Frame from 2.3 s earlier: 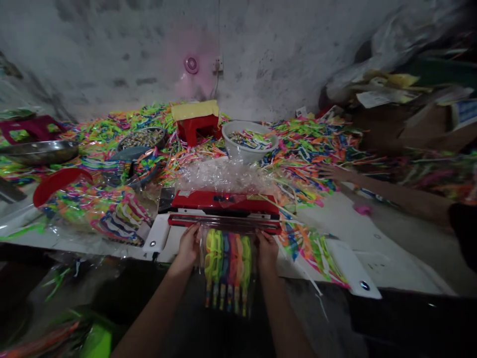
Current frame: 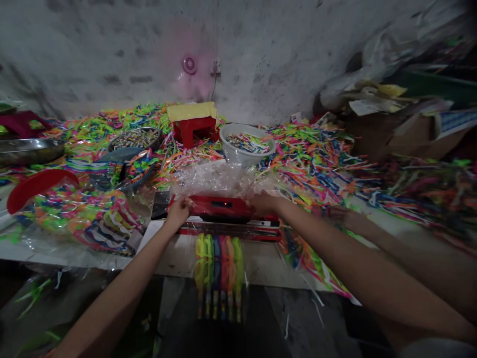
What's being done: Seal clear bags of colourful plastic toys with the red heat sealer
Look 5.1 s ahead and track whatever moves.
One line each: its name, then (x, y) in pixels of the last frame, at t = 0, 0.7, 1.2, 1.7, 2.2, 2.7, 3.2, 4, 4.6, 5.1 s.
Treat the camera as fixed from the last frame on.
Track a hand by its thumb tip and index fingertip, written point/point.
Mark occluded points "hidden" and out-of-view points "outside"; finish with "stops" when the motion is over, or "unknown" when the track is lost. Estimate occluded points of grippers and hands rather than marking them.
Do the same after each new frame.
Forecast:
left hand: (191, 203)/(191, 205) (195, 214)/(194, 217) (207, 230)/(212, 221) (206, 229)/(213, 226) (206, 233)/(209, 219) (206, 275)/(199, 253) (203, 280)/(199, 262) (201, 235)/(198, 235) (199, 238)/(197, 242) (205, 243)/(203, 243)
right hand: (255, 216)/(248, 214) (250, 218)/(246, 216) (246, 232)/(234, 225) (245, 235)/(234, 230) (244, 233)/(235, 231) (243, 230)/(237, 229) (245, 230)/(234, 225) (252, 222)/(241, 219) (242, 238)/(230, 225) (243, 239)/(231, 223)

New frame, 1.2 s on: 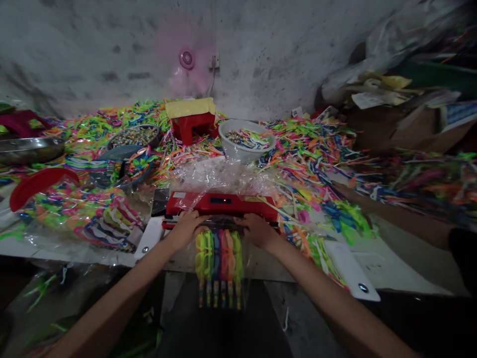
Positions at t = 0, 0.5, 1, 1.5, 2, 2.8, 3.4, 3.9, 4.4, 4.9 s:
clear bag of colourful plastic toys: (220, 263) (220, 259) (221, 258) (222, 263) (228, 267) (228, 267) (226, 268) (227, 267) (227, 268) (229, 271)
left hand: (206, 226)/(211, 218) (205, 225)/(212, 222) (205, 229)/(208, 215) (205, 270)/(199, 249) (202, 275)/(198, 257) (200, 231)/(198, 231) (199, 234)/(196, 238) (204, 238)/(203, 239) (196, 245)/(196, 244) (166, 223)/(162, 209)
right hand: (245, 227)/(233, 221) (244, 231)/(233, 226) (242, 229)/(234, 227) (242, 226)/(236, 225) (244, 225)/(233, 221) (250, 218)/(240, 215) (241, 234)/(229, 221) (242, 234)/(230, 219) (241, 228)/(229, 216) (239, 166)/(235, 154)

